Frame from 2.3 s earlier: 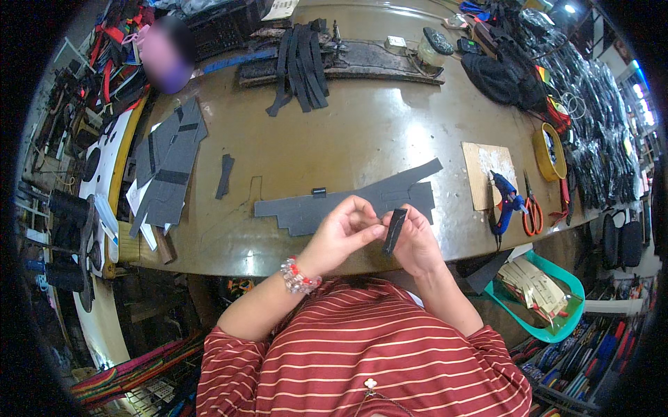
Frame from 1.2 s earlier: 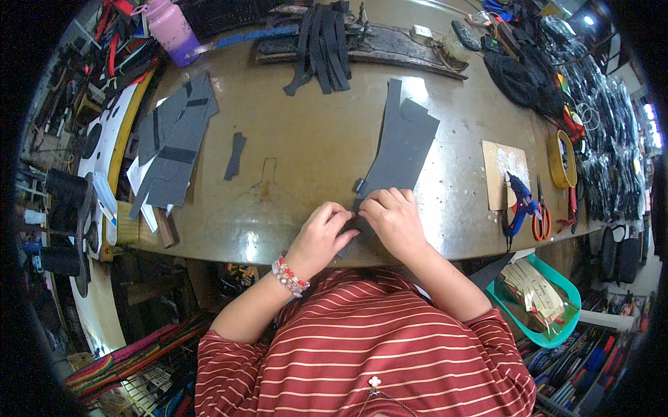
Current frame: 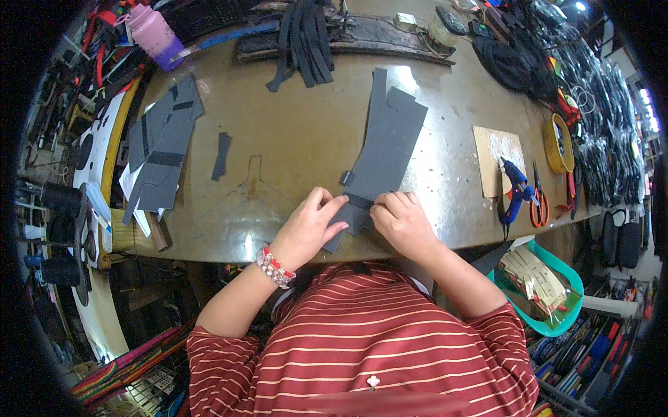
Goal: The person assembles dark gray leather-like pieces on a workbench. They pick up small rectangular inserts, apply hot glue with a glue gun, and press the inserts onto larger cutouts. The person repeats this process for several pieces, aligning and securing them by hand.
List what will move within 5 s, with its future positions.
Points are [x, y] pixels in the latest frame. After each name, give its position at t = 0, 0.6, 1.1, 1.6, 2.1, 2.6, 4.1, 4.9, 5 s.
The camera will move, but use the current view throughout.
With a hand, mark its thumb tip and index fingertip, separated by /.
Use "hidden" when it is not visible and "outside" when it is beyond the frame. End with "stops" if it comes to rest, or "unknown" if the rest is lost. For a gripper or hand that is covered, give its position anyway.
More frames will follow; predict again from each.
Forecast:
short black strip: [360, 202] [356, 203] [382, 222] stops
blue hot glue gun: [517, 188] [517, 188] [517, 188] [509, 146] [401, 135] [432, 139] [532, 189] [522, 198] [522, 198]
short black strip: [221, 155] [221, 155] [221, 155] [221, 155] [221, 155] [221, 155] hidden [395, 133] [393, 136]
left hand: [344, 226]/[345, 200] [342, 229]/[346, 202] [340, 237]/[343, 213] [365, 173]/[365, 119] unknown
right hand: [379, 221]/[378, 213] [376, 219]/[365, 201] [500, 201]/[517, 208] [503, 165]/[515, 161] [396, 152]/[417, 145] [425, 153]/[446, 153] [517, 187]/[520, 183] [407, 132]/[407, 135] [408, 134]/[408, 137]

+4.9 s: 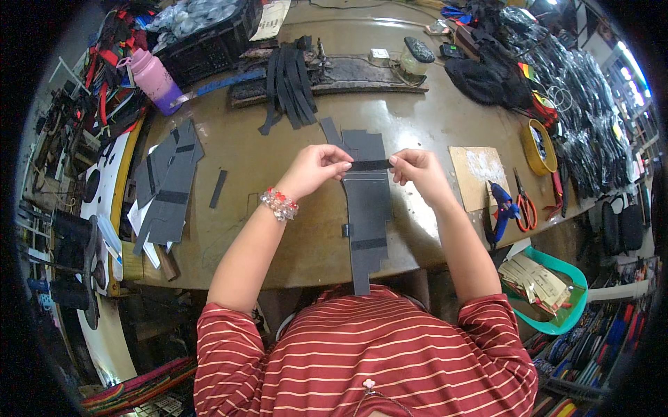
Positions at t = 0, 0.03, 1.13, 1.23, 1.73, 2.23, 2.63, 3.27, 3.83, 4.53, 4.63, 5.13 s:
short black strip: [371, 165] [369, 167] [364, 172] [364, 173] stops
short black strip: [218, 189] [218, 189] [218, 189] [218, 189] [218, 189] [218, 189] [225, 179] [260, 181] [321, 185] [363, 176] stops
left hand: [354, 165]/[347, 165] [352, 166]/[346, 167] [346, 175]/[332, 174] [346, 175]/[332, 175] [344, 176]/[331, 169] [340, 167]/[331, 161] [223, 184]/[217, 183] [254, 181]/[252, 181] [311, 175]/[317, 185] [345, 173]/[335, 167] stops
right hand: [385, 162]/[386, 164] [386, 163]/[387, 166] [384, 172]/[392, 175] [384, 173]/[392, 176] [383, 173]/[381, 165] [395, 182]/[388, 179] [394, 156]/[392, 152] [371, 182]/[365, 174] [342, 183]/[337, 170] [382, 175]/[390, 174] stops

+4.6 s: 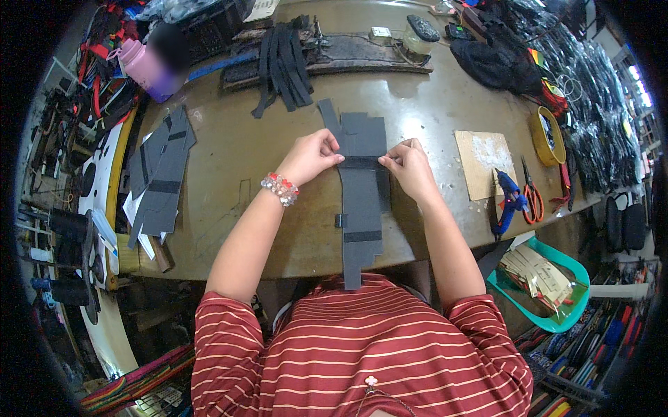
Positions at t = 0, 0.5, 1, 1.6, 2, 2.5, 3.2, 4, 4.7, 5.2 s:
long gray notched cutout: [361, 191] [364, 192] [364, 192] [364, 193] [364, 194] [361, 196] [370, 186] [317, 155] [393, 179] [398, 141]
short black strip: [362, 236] [362, 236] [362, 236] [362, 236] [362, 236] [362, 236] [363, 239] [319, 236] [366, 214] [372, 247]
short black strip: [361, 165] [361, 165] [361, 165] [361, 165] [361, 165] [361, 169] [361, 173] [294, 159] [409, 154] [391, 113]
short black strip: [361, 161] [363, 162] [366, 162] [367, 162] [366, 163] [352, 160] [369, 160] [312, 146] [413, 149] [399, 101]
long gray notched cutout: [166, 175] [166, 175] [166, 175] [166, 175] [166, 175] [166, 175] [166, 175] [287, 144] [374, 177] [367, 158]
gray rectangular panel with two black strips: [140, 166] [140, 166] [140, 166] [140, 166] [140, 166] [140, 166] [140, 166] [140, 166] [162, 137] [421, 151]
left hand: [341, 158]/[332, 150] [344, 161]/[336, 153] [348, 162]/[339, 157] [349, 166]/[339, 156] [349, 167]/[339, 156] [349, 167]/[338, 155] [343, 160]/[335, 142] [303, 160]/[307, 150] [177, 171]/[175, 160] [232, 219]/[235, 207]
right hand: [380, 160]/[389, 159] [383, 163]/[391, 163] [384, 165]/[394, 165] [383, 166]/[394, 165] [383, 167]/[394, 166] [368, 170]/[366, 165] [389, 162]/[402, 143] [330, 152]/[332, 146] [419, 164]/[419, 152] [409, 130]/[418, 99]

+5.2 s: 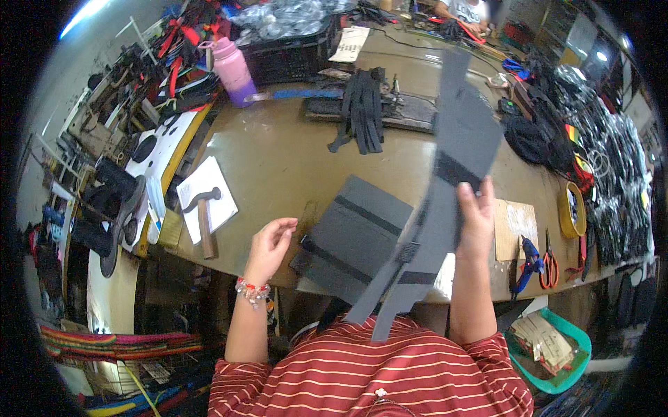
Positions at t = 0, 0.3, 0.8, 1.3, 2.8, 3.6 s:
long gray notched cutout: [451, 198] [364, 241] [401, 213] [432, 232] stops
short black strip: [417, 277] [344, 287] [375, 271] [406, 269] stops
short black strip: [453, 175] [371, 227] [400, 210] [437, 220] stops
short black strip: [457, 166] [374, 220] [403, 203] [439, 215] stops
long gray notched cutout: [427, 206] [346, 235] [375, 194] [413, 222] stops
left hand: [289, 232]/[294, 223] [325, 216]/[317, 213] [384, 217]/[381, 189] [340, 181]/[346, 188] [339, 183]/[349, 183] [307, 121]/[305, 115]
right hand: [462, 190]/[471, 167] [378, 238]/[404, 217] [416, 233]/[437, 210] [472, 223]/[496, 207] [451, 222]/[452, 218] [481, 131]/[481, 130]

